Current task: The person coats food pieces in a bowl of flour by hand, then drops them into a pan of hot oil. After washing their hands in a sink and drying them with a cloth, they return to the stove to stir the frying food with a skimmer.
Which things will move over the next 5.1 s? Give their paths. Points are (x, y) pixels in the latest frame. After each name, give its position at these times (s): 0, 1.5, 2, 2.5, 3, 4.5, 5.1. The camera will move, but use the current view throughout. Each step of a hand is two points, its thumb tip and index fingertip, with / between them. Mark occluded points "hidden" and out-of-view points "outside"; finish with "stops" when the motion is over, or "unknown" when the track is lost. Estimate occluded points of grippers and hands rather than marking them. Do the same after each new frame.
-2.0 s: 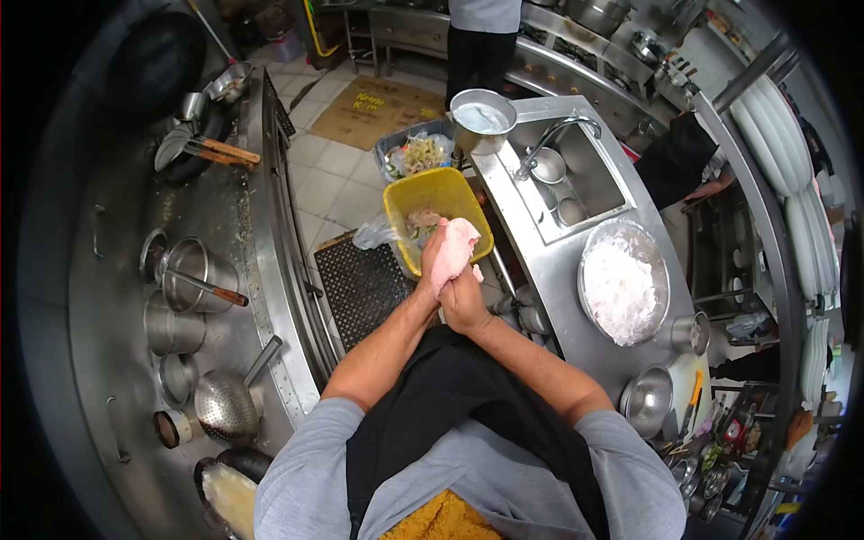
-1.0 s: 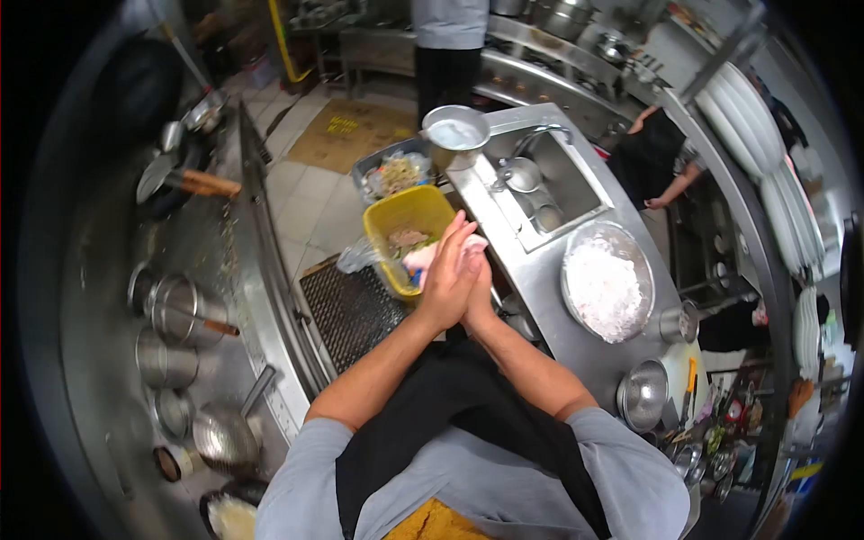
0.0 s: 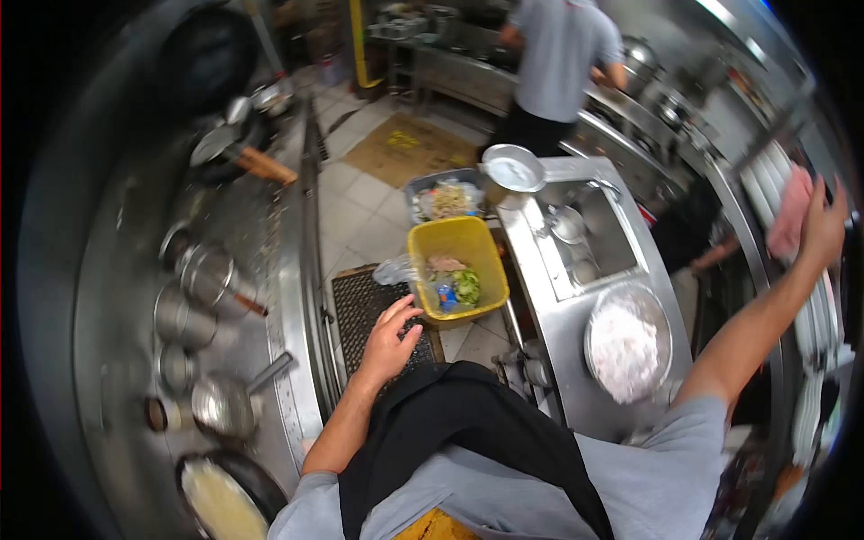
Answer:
left hand: (419, 326)/(420, 308) outside outside outside outside outside outside

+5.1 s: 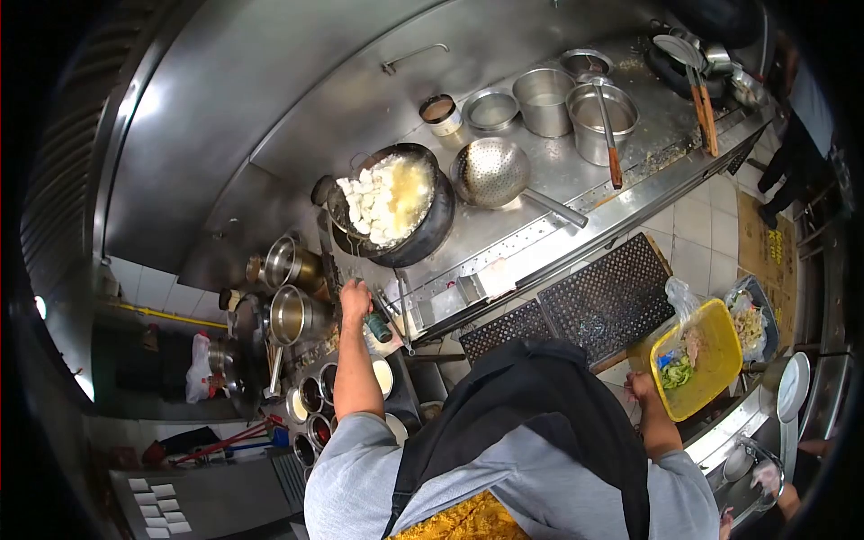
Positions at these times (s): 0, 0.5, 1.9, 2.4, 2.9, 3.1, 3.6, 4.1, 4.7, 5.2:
wire mesh skimmer: (356, 208) (364, 209) (360, 208) (360, 204) (359, 200) (349, 205) (319, 209) (367, 217) (358, 218) (342, 203)
left hand: (363, 278)/(364, 287) (365, 283)/(360, 284) (350, 269)/(353, 271) unknown
right hand: (629, 372)/(626, 375) (625, 370)/(622, 372) (622, 389)/(619, 394) unknown

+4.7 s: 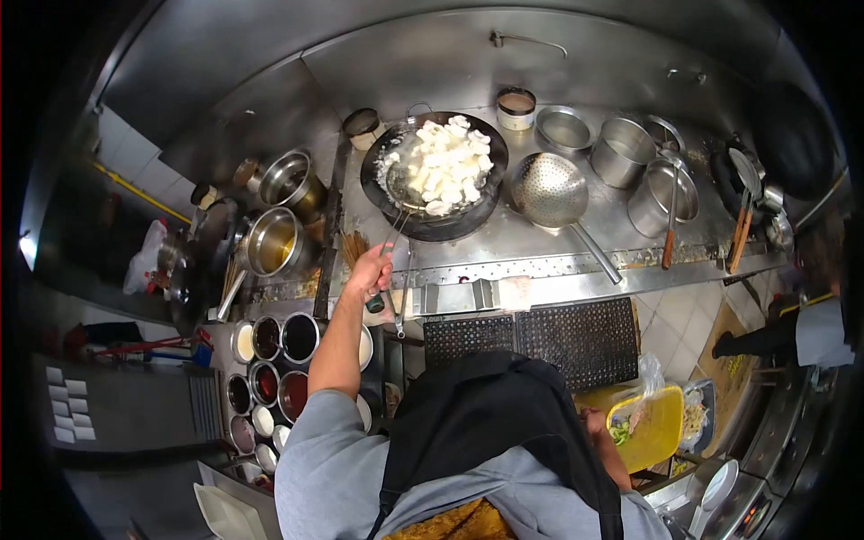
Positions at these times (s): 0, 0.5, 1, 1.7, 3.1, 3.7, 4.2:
wire mesh skimmer: (420, 175) (411, 152) (428, 131) (395, 128) (424, 142) (404, 143) (407, 145)
left hand: (390, 253)/(393, 243) (392, 255)/(389, 244) (424, 242)/(415, 227) (386, 223)/(375, 209) (420, 246)/(407, 231) stops
right hand: (581, 408)/(578, 412) (614, 358)/(612, 361) (619, 361)/(615, 364) (624, 351)/(620, 355) (623, 340)/(619, 343) (623, 349)/(619, 350) (626, 350)/(622, 352)

